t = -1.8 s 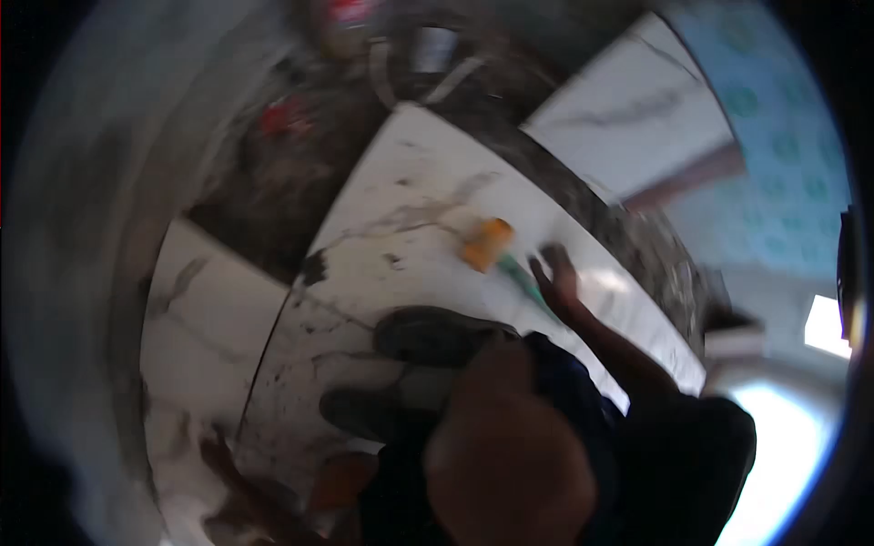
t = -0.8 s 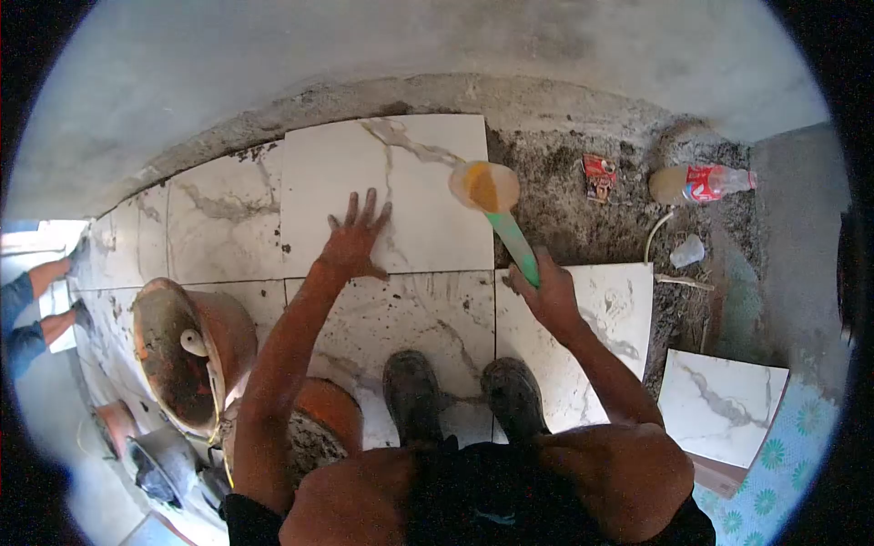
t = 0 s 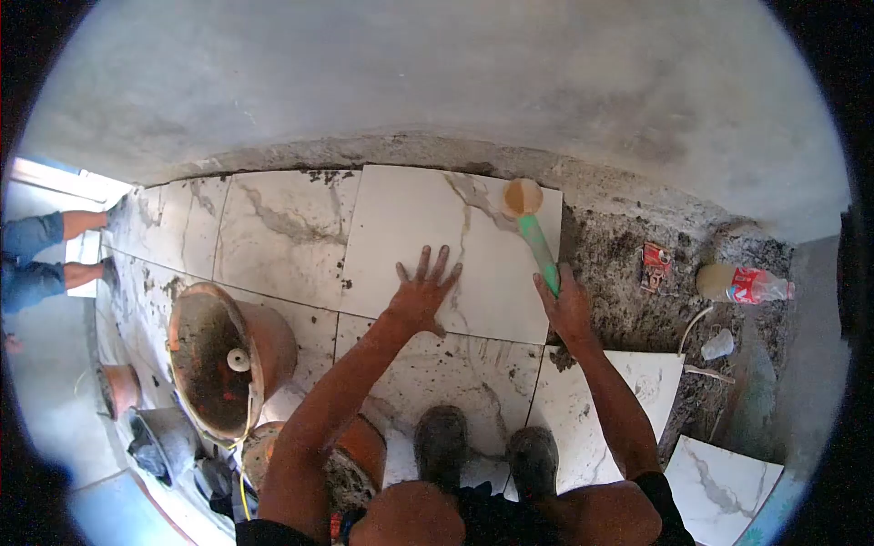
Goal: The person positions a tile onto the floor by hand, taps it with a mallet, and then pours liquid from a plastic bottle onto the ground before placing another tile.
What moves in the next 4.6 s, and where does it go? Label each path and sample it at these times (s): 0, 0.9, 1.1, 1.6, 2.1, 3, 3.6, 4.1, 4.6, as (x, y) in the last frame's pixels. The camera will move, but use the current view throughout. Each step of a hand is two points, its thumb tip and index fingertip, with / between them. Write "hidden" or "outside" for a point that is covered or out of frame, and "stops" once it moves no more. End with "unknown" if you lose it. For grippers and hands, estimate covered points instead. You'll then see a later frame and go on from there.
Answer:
rubber mallet with green handle: (533, 233) (447, 206) (442, 205) (457, 211) (502, 218) (444, 216) (474, 237) (573, 296) (565, 282)
right hand: (539, 277)/(554, 273) (464, 246)/(484, 237) (456, 243)/(475, 236) (471, 254)/(489, 246) (508, 263)/(526, 258) (457, 263)/(476, 255) (494, 283)/(512, 270) (562, 337)/(580, 332) (558, 327)/(575, 325)

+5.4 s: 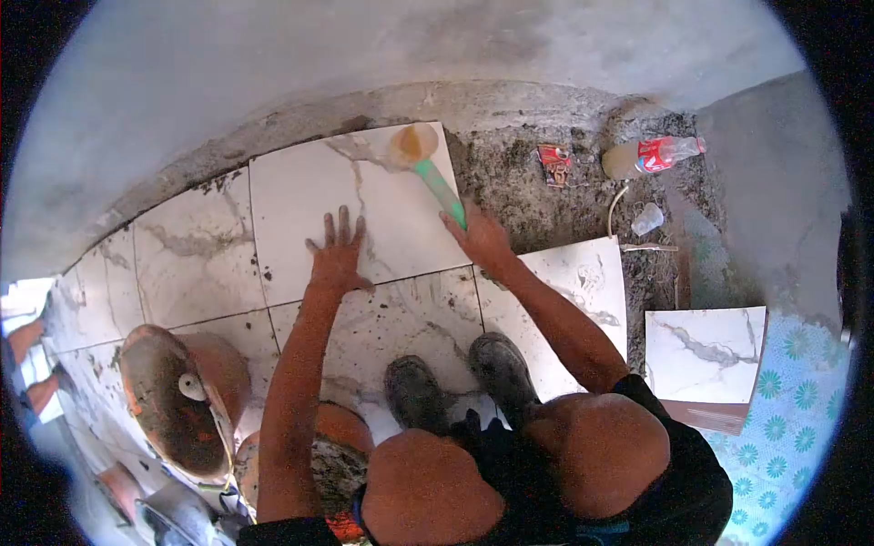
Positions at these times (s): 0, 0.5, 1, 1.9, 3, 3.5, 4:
rubber mallet with green handle: (432, 177) (453, 189) (378, 183) (321, 225) (329, 236) (356, 212) (355, 241)
right hand: (443, 213)/(462, 216) (463, 230)/(475, 223) (392, 232)/(397, 238) (345, 267)/(360, 270) (358, 274)/(375, 284) (375, 271)/(381, 273) (381, 281)/(392, 273)

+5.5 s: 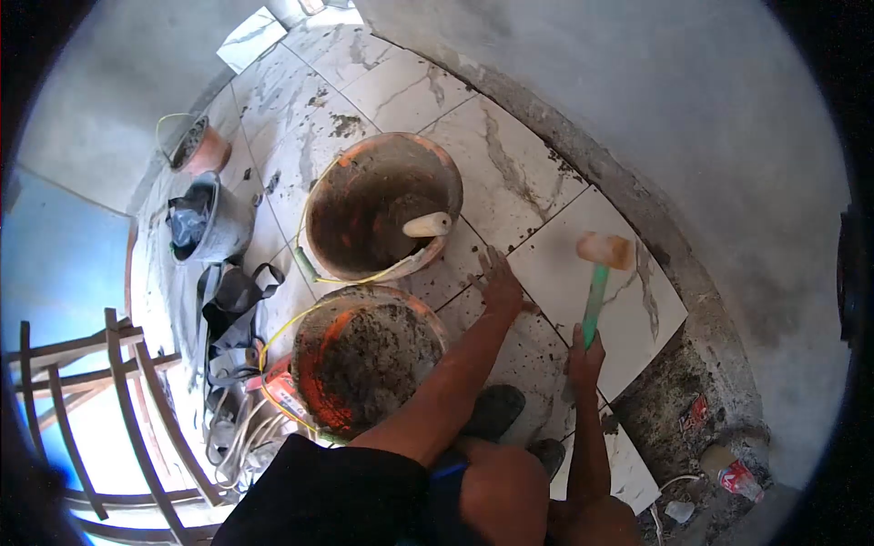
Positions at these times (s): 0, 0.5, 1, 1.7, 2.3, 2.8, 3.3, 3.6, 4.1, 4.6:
rubber mallet with green handle: (598, 284) (601, 285) (604, 286) (599, 280) (639, 286) (632, 272) (642, 303) (635, 329) (631, 374) (657, 356)
right hand: (574, 327)/(573, 335) (578, 330)/(574, 341) (583, 329)/(577, 342) (583, 322)/(581, 335) (611, 321)/(605, 331) (604, 311)/(604, 317) (614, 336)/(606, 347) (623, 359)/(614, 370) (607, 411)/(614, 418) (629, 390)/(630, 400)

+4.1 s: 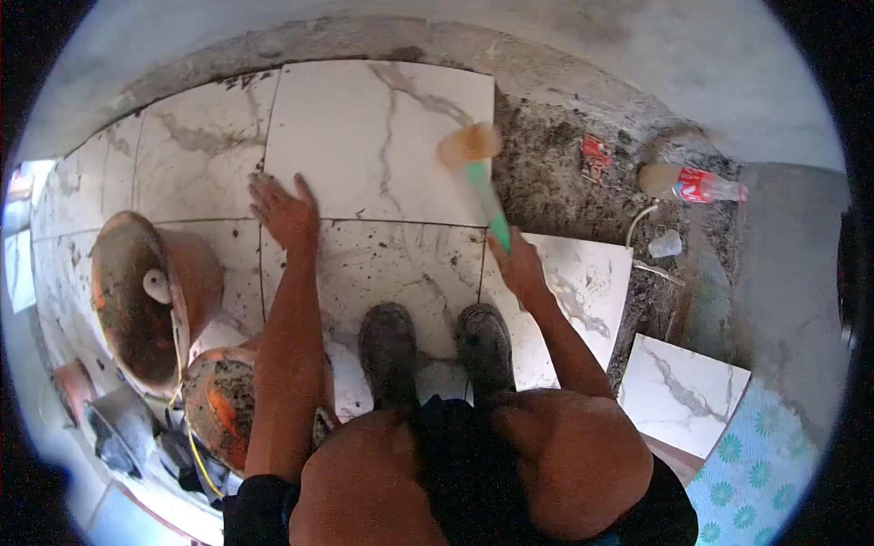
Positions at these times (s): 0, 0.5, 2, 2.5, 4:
rubber mallet with green handle: (481, 183) (488, 146) (472, 136) (483, 138) (493, 215)
right hand: (489, 240)/(507, 236) (489, 204)/(505, 208) (477, 188)/(489, 199) (488, 194)/(499, 204) (501, 268)/(515, 264)

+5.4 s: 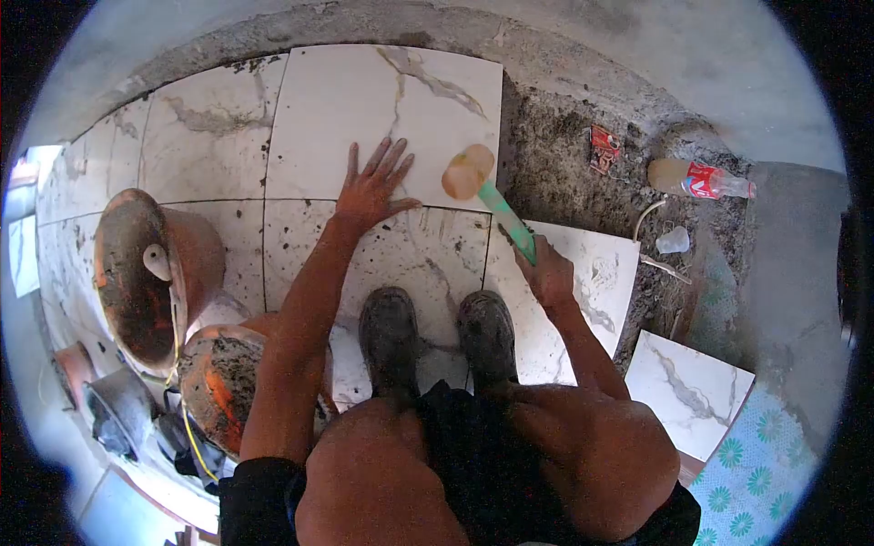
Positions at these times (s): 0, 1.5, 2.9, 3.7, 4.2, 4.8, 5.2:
rubber mallet with green handle: (496, 203) (479, 186) (379, 128) (401, 162) (406, 128) (401, 117) (394, 149)
right hand: (516, 259)/(532, 247) (482, 229)/(502, 221) (407, 187)/(428, 172) (423, 219)/(443, 204) (423, 204)/(440, 196) (420, 187)/(435, 183) (417, 208)/(436, 193)

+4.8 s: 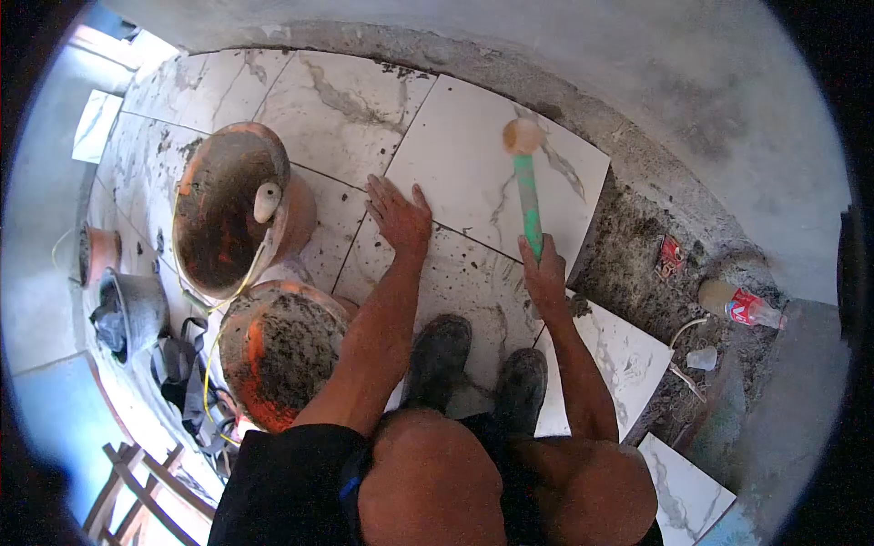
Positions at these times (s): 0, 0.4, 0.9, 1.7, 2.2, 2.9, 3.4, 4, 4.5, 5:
rubber mallet with green handle: (526, 176) (507, 200) (499, 189) (510, 159) (486, 181) (500, 198) (494, 193) (550, 206) (509, 205) (501, 207)
left hand: (415, 186)/(381, 177) (415, 188)/(381, 178) (416, 187)/(381, 178) (419, 154)/(387, 135) (391, 151)/(356, 142) (385, 150)/(349, 142) (368, 160)/(335, 160) (418, 153)/(384, 138) (410, 152)/(374, 140) (403, 168)/(364, 161)
right hand: (522, 240)/(533, 242) (510, 258)/(528, 251) (503, 247)/(519, 244) (511, 216)/(522, 215) (499, 243)/(512, 239) (513, 246)/(527, 239) (496, 256)/(511, 248) (527, 265)/(549, 256) (517, 271)/(533, 261) (512, 268)/(528, 267)

